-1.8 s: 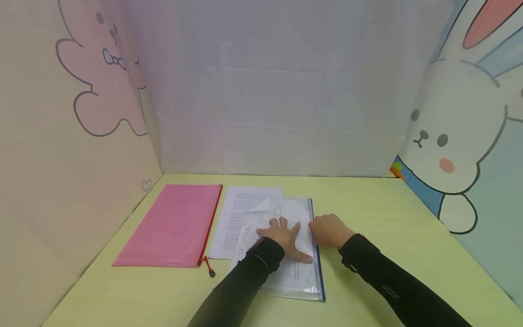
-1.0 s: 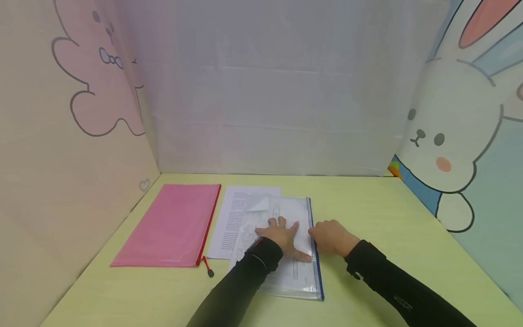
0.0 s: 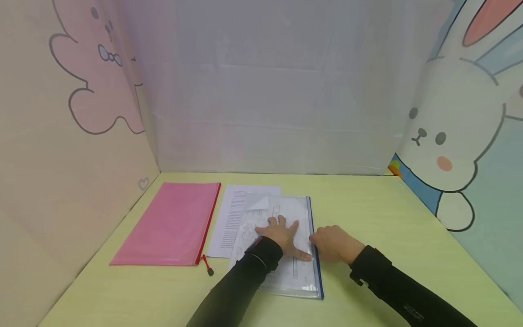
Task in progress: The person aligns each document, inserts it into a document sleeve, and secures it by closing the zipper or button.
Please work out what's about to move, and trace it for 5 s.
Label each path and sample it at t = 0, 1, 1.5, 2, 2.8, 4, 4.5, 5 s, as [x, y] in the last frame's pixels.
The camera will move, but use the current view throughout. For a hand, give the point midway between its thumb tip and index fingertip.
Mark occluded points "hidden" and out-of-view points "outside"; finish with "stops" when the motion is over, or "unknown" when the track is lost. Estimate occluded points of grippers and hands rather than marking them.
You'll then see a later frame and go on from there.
clear sleeve with blue zipper and papers: [276, 242] [276, 242] [276, 242] [277, 242] [276, 242] [282, 225] [288, 214] [293, 214]
right hand: [314, 250] [315, 256] [315, 257] [316, 258] [319, 269] [320, 254] [318, 242] [317, 247]

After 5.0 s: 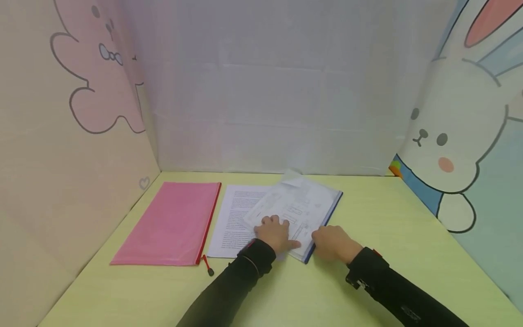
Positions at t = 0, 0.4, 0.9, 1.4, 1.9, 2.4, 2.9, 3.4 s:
right hand: [318, 247] [317, 250] [314, 255] [312, 259] [311, 262] [308, 269] [306, 245] [297, 227]

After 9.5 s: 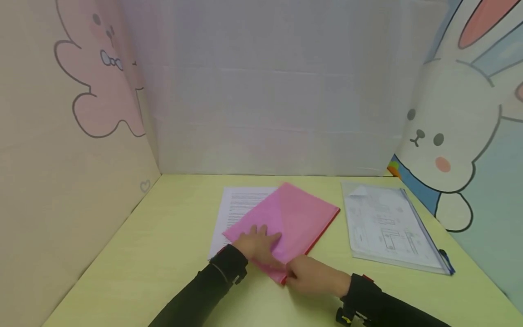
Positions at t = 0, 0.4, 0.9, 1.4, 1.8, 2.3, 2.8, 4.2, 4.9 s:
right hand: [289, 283] [267, 274] [274, 283] [282, 280] [293, 269] [294, 267] [303, 257] [312, 249] [323, 241]

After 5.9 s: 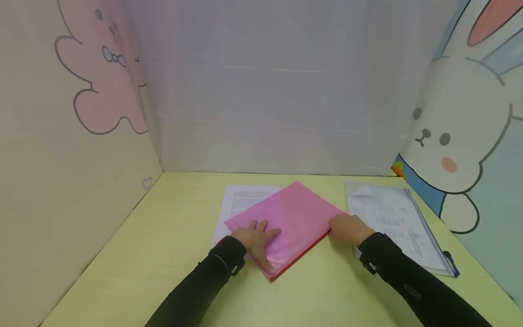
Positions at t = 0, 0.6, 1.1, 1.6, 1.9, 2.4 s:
right hand: [333, 233] [336, 231] [339, 228] [342, 226] [347, 223] unknown

